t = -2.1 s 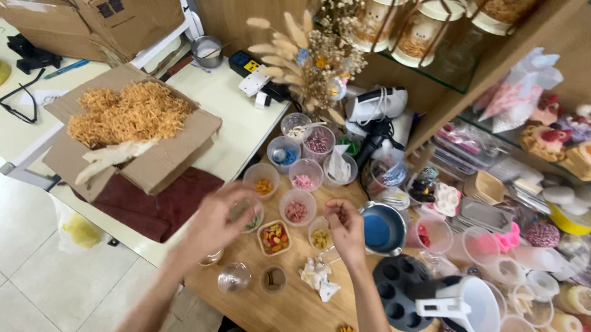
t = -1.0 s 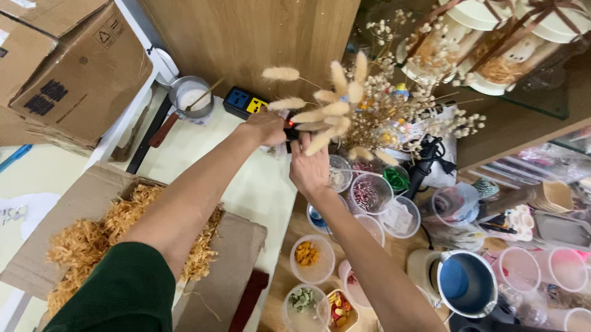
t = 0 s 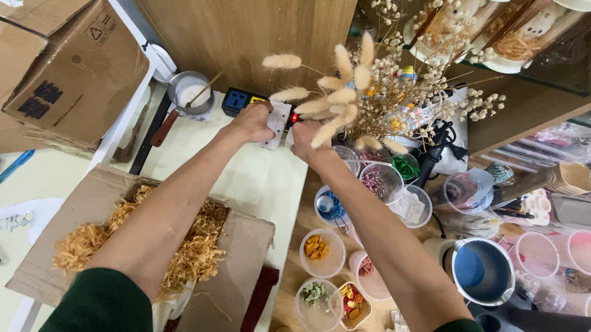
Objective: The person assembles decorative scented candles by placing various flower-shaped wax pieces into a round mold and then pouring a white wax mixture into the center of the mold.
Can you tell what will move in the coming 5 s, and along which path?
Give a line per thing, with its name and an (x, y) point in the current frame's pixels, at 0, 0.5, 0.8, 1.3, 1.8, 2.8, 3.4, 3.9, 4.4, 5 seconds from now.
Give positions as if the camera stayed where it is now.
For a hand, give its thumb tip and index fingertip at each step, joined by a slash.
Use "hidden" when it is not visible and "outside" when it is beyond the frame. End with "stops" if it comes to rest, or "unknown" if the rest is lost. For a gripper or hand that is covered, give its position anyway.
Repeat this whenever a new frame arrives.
white multi-socket adapter: (275, 123) (274, 124) (275, 122) (276, 121) (301, 127) stops
white plug: (291, 138) (288, 139) (285, 138) (311, 139) stops
cardboard box of shredded paper: (162, 244) (162, 244) (162, 244) (162, 244) (162, 244) (162, 244) (162, 244) (199, 200) (246, 192) (310, 208)
left hand: (268, 135)/(269, 112) (271, 139)/(267, 110) (270, 140)/(268, 115) (279, 163)/(274, 116) (406, 306)/(416, 247) outside (209, 311)/(206, 288) (213, 226)/(201, 218) (227, 231)/(224, 217) (376, 314)/(378, 303)
right hand: (295, 148)/(301, 139) (288, 150)/(299, 140) (289, 147)/(297, 138) (306, 169)/(318, 153) outside outside outside outside outside outside

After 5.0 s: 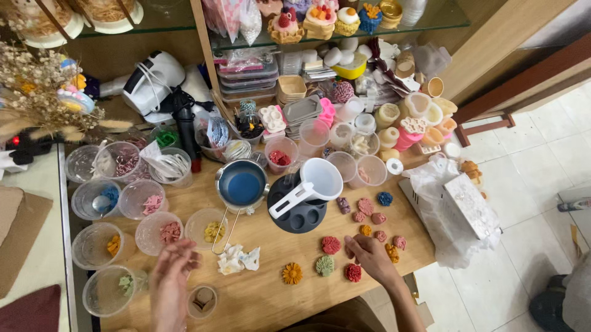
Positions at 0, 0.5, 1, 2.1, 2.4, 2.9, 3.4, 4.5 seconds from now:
orange wax bear: (472, 171) (472, 171) (472, 171) (472, 171) (476, 188) (509, 188) (387, 232) (388, 228)
green wax flower: (324, 266) (324, 266) (324, 266) (324, 266) (324, 266) (324, 266) (324, 266) (312, 268)
left hand: (184, 256)/(186, 245) (239, 247)/(237, 239) (307, 291)/(305, 282) (395, 266)/(390, 259) (403, 258)/(398, 254) (375, 261)/(373, 256) (289, 290)/(276, 279) (291, 287)/(277, 271)
right hand: (347, 237)/(350, 254) (370, 245)/(369, 250) (419, 274)/(414, 267) (472, 207)/(482, 197) (459, 189)/(469, 186) (496, 192)/(492, 192) (385, 232)/(385, 231) (317, 279)/(301, 266)

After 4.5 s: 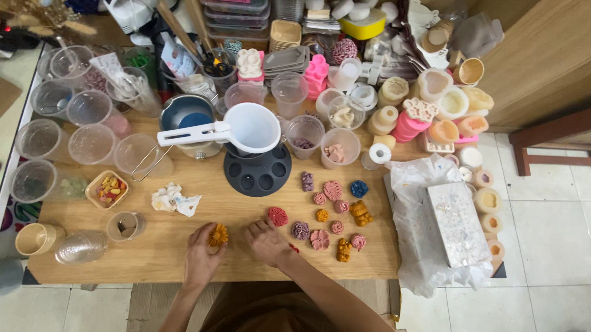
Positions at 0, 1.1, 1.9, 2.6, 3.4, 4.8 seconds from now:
orange wax sunflower: (218, 236) (346, 193) (347, 177) stops
green wax flower: (257, 232) (381, 240) stops
dark red wax flower: (294, 249) (294, 249) (294, 249) (315, 238) (317, 228) (317, 228)
purple wax flower: (300, 231) (300, 231) (300, 231) (326, 219) hidden (330, 215)
pink wax flower: (319, 239) (319, 239) (319, 240) (326, 240) (335, 240) (335, 240)
clear plastic cup with brown pieces: (124, 226) (124, 226) (124, 226) (124, 226) (124, 226) (169, 226)
left hand: (225, 244)/(214, 223) (350, 203)/(346, 181) (263, 254)/(253, 231) (270, 243)/(267, 237) (287, 240)/(291, 236) (184, 237)/(165, 212)
right hand: (261, 246)/(248, 228) (378, 242)/(387, 234) (310, 264)/(307, 247) (316, 245)/(308, 225) (332, 218)/(326, 220) (197, 221)/(201, 220)

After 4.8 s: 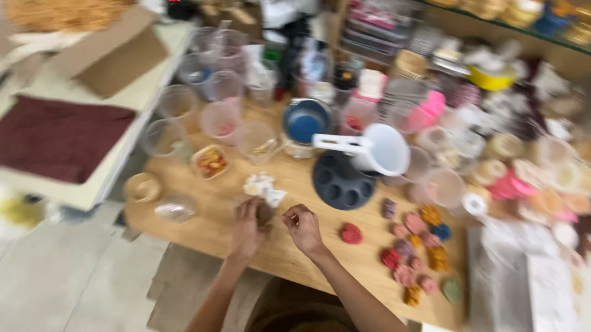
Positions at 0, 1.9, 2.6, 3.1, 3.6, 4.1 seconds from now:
small pinkish silicone mold: outside outside outside (423, 279) (381, 275) (379, 275)
small textured orange wax piece: hidden hidden outside (425, 286) (379, 274) (378, 273)
left hand: (270, 229)/(263, 201) (400, 256)/(400, 245) (439, 268)/(436, 254) (431, 275)/(419, 254) (378, 259)/(377, 250) (363, 258)/(368, 244)
right hand: (285, 218)/(287, 219) outside outside (428, 304)/(458, 270) (396, 272)/(381, 263) (404, 269)/(384, 269)

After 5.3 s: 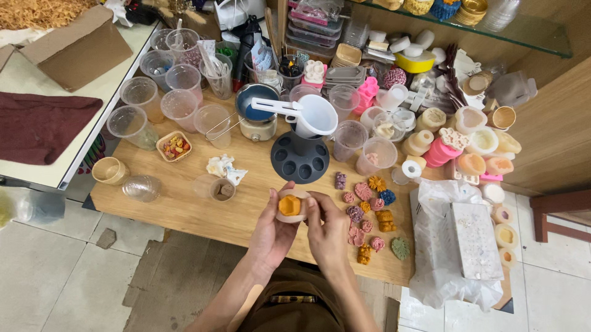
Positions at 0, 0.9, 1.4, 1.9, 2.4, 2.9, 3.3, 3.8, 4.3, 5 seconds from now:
small pinkish silicone mold: (292, 207) (305, 203) (311, 204) (317, 194) (333, 193) (331, 213) (331, 236) stops
small textured orange wax piece: (290, 205) (294, 210) (297, 213) (303, 206) (313, 206) (278, 207) (275, 210) (284, 202) (307, 214) hidden
cream silicone mold: (507, 256) (507, 256) (507, 256) (507, 256) (507, 256) (507, 256) (507, 256) (507, 256) (500, 272) (442, 225)
left hand: (271, 192)/(292, 184) (289, 186)/(311, 185) (295, 194)/(306, 189) (298, 195)/(302, 181) (303, 203)/(311, 190) (279, 211)/(283, 198) (277, 215)/(275, 203) (289, 209)/(286, 193) (314, 194)/(310, 190) (367, 201)/(369, 191)
right hand: (310, 200)/(309, 195) (299, 219)/(318, 201) (308, 213)/(330, 191) (314, 205)/(334, 187) (329, 203)/(350, 190) (344, 215)/(342, 211) (333, 232)/(336, 227) (416, 245)/(407, 247) (496, 274)/(521, 270) (439, 241)/(465, 218)

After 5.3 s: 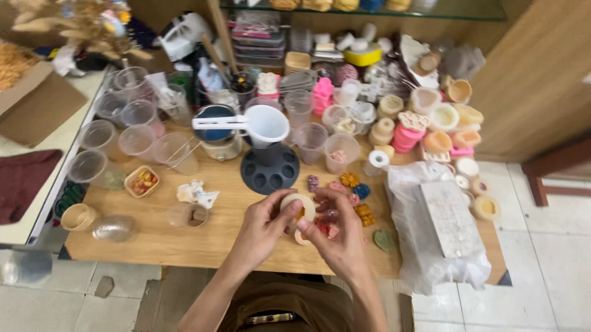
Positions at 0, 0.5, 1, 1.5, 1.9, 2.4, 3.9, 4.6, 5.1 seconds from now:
cream silicone mold: (297, 207) (277, 223) (275, 220) (277, 222) (279, 221) (289, 219) (289, 232) (279, 214) (292, 227)
round orange wax piece: (299, 212) (278, 222) (277, 218) (280, 221) (281, 217) (291, 217) (285, 217) (263, 212) (263, 214)
left hand: (297, 202)/(300, 194) (265, 207)/(278, 205) (256, 204)/(262, 185) (260, 214)/(265, 195) (256, 208)/(263, 196) (264, 207)/(282, 186) (294, 232)/(288, 204) (269, 224)/(266, 198) (267, 219)/(263, 209)
right hand: (296, 228)/(314, 194) (295, 214)/(290, 216) (300, 215)/(296, 214) (299, 202)/(292, 207) (302, 205)/(294, 207) (316, 202)/(310, 205) (316, 203)/(308, 205) (284, 216)/(287, 196) (302, 227)/(303, 214)

